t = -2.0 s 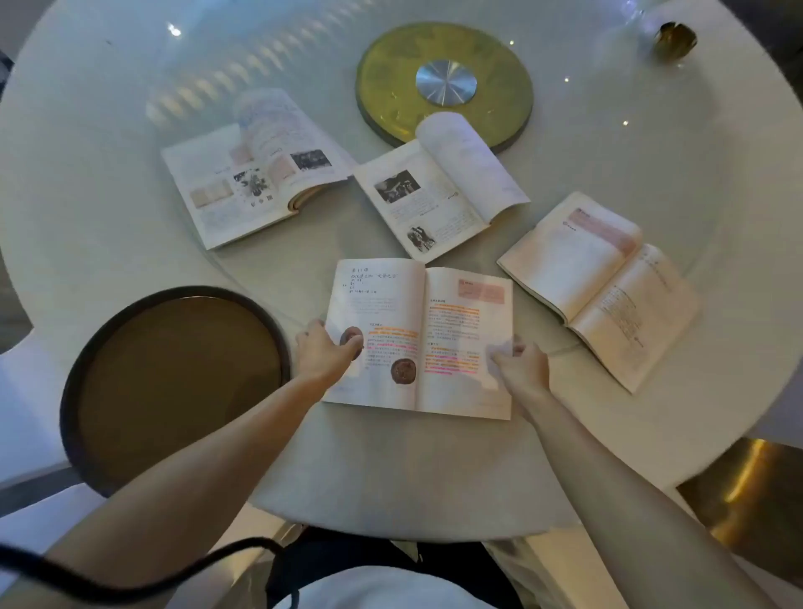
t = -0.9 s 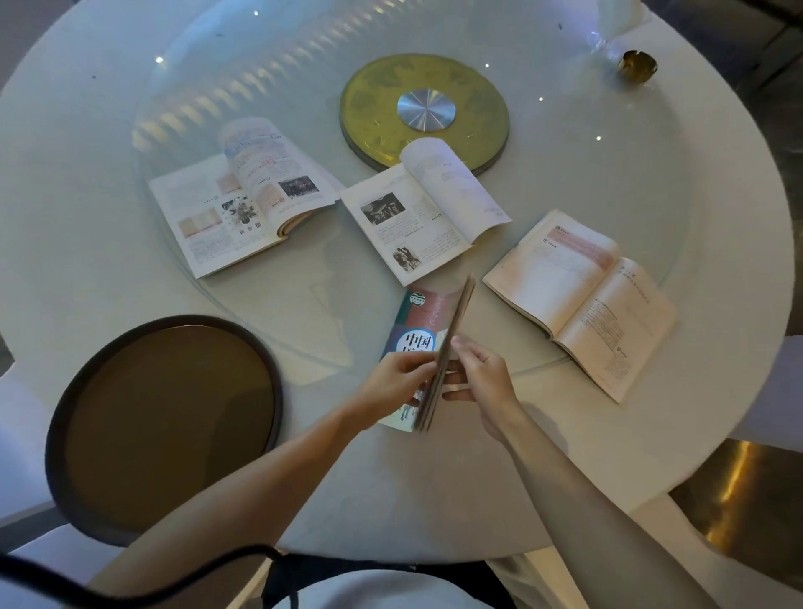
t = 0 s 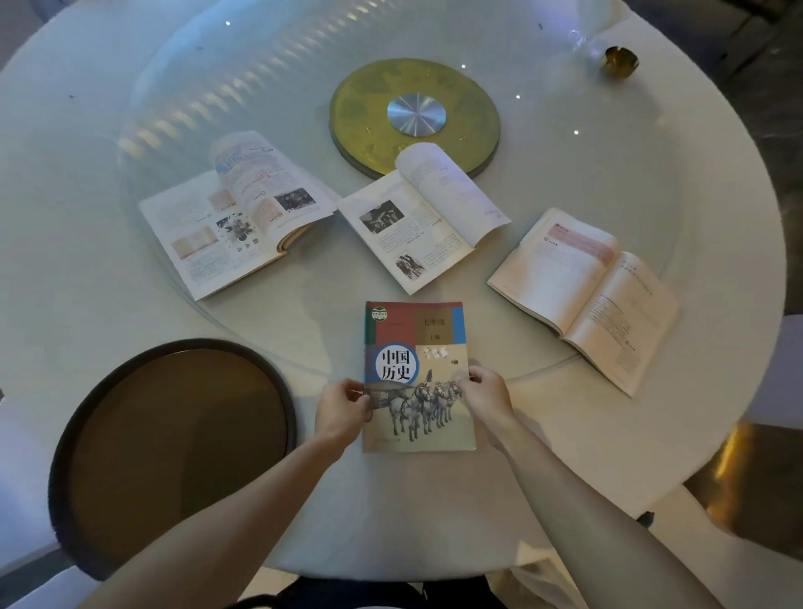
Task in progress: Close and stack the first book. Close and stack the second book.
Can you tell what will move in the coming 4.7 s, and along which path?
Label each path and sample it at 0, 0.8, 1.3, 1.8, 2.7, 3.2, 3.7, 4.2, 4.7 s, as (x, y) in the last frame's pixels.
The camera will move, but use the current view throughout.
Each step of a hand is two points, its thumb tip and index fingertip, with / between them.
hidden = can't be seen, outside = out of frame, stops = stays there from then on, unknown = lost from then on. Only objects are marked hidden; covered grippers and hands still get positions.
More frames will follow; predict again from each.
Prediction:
history textbook with warship on cover: (587, 298) (594, 293) (582, 299) (582, 302) (609, 276) (521, 278) (428, 319) (415, 385) (420, 381)
left hand: (363, 400)/(365, 394) (527, 317)/(504, 300) (542, 290)/(505, 270) (527, 288)/(517, 288) (625, 320)/(635, 294) (487, 284)/(476, 296) (380, 331)/(370, 324) (369, 396)/(367, 388) (372, 378)/(375, 374)
right hand: (458, 377)/(453, 389) (628, 360)/(632, 363) (652, 349)/(648, 361) (632, 341)/(633, 343) (632, 270)/(615, 271) (576, 278)/(559, 267) (478, 337)/(468, 330) (460, 397)/(463, 399) (468, 385)/(467, 392)

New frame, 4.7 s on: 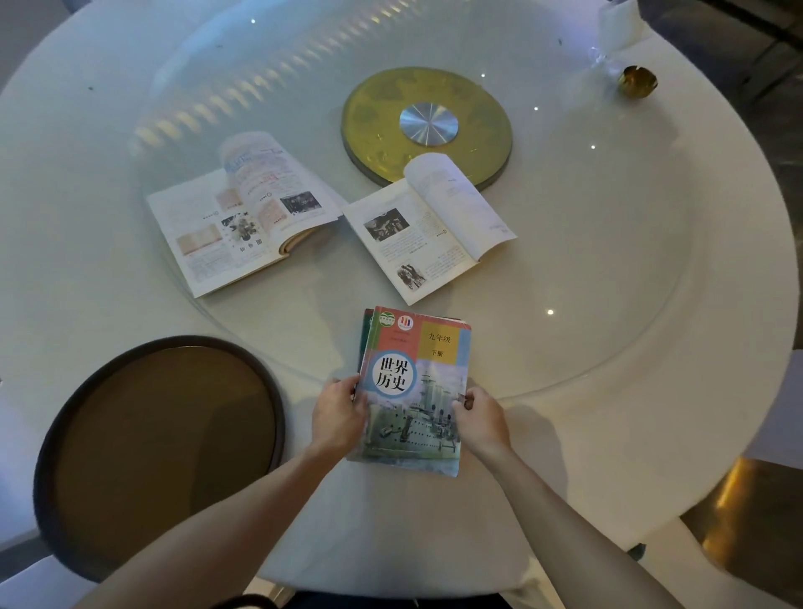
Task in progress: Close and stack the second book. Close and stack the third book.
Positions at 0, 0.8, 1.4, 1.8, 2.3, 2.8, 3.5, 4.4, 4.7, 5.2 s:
history textbook with warship on cover: (414, 392) (415, 361) (409, 388) (409, 388) (409, 388) (409, 388) (409, 388) (409, 388) (409, 388) hidden
history textbook with beige, pink and blue cover: (428, 229) (428, 229) (430, 200) (433, 197) (426, 168) (434, 199) (421, 303) (436, 307) (437, 332) (420, 348)
left hand: (365, 388)/(368, 383) (375, 338)/(367, 326) (387, 228)/(374, 240) (394, 227)/(386, 231) (426, 170)/(415, 170) (417, 186)/(405, 191) (387, 303)/(373, 282) (382, 300)/(386, 287) (367, 342)/(387, 321) (383, 350)/(376, 334)
right hand: (461, 401)/(460, 408) (479, 344)/(483, 344) (488, 212)/(488, 215) (473, 214)/(471, 208) (460, 214)/(454, 192) (475, 209)/(464, 192) (471, 329)/(463, 324) (490, 300)/(484, 282) (497, 336)/(477, 310) (463, 346)/(454, 342)

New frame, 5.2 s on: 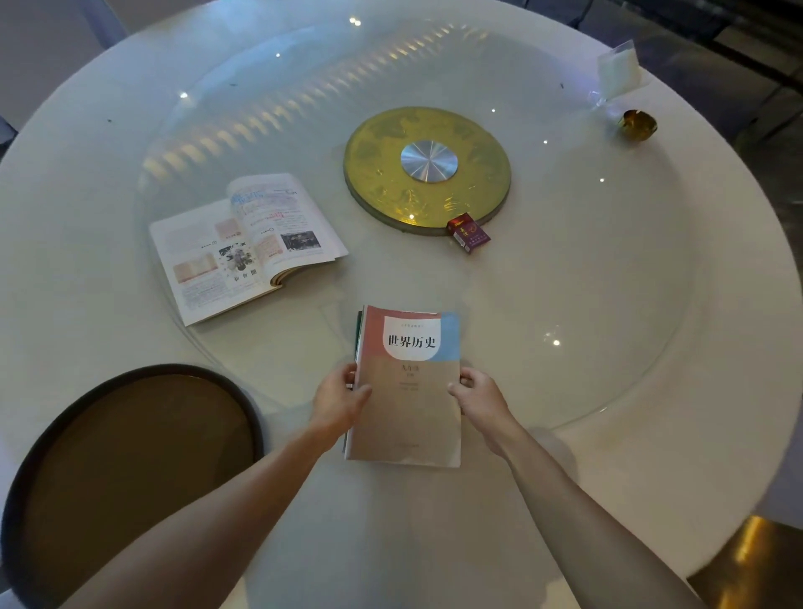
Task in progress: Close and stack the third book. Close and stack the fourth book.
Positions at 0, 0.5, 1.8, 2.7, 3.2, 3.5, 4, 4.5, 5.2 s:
history textbook with golden relief cover: (247, 247) (247, 247) (247, 247) (253, 249) (256, 266) (264, 273) (279, 300) (330, 293) (416, 361)
left hand: (367, 388)/(362, 371) (354, 396)/(368, 392) (184, 296)/(145, 303) (190, 321)/(181, 325) (186, 311)/(181, 311) (237, 313)/(236, 293) (252, 298)/(264, 285) (309, 241)/(310, 209) (362, 376)/(365, 372)
right hand: (450, 388)/(441, 383) (447, 394)/(452, 404) (323, 258)/(354, 257) (310, 261)/(316, 247) (320, 281)/(313, 264) (283, 286)/(265, 281) (310, 309)/(304, 281) (384, 281)/(383, 282) (453, 361)/(447, 359)

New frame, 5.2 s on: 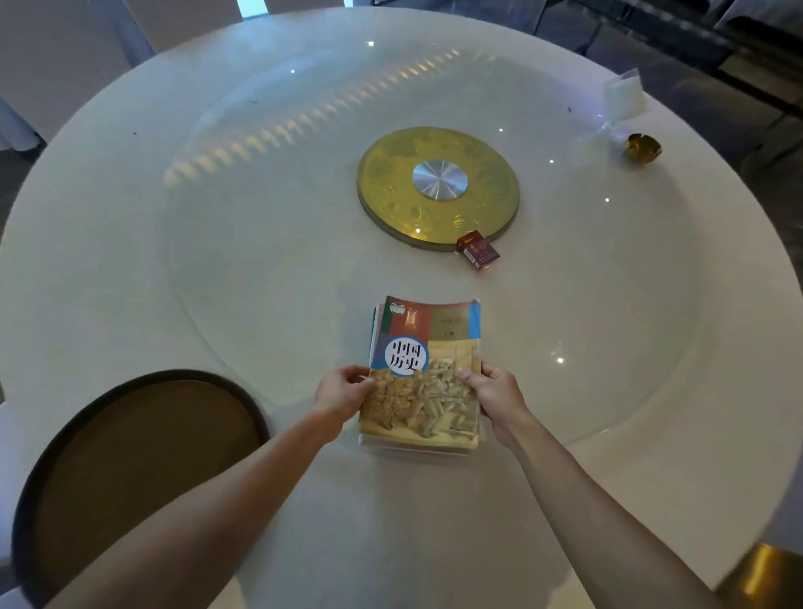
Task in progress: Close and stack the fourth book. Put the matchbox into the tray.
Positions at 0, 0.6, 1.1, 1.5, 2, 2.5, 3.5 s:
small red matchbox: (477, 250) (477, 250) (477, 250) (477, 250) (477, 250) (472, 245) (242, 355)
left hand: (371, 387)/(374, 383) (368, 387)/(369, 381) (370, 394)/(381, 391) (381, 398)/(387, 397) (434, 266)/(426, 261) (458, 248)/(449, 254) (223, 354)/(219, 356)
right hand: (460, 375)/(454, 373) (461, 388)/(456, 396) (463, 386)/(462, 396) (457, 382)/(456, 393) (489, 277)/(498, 261) (473, 265)/(484, 251) (250, 359)/(257, 359)

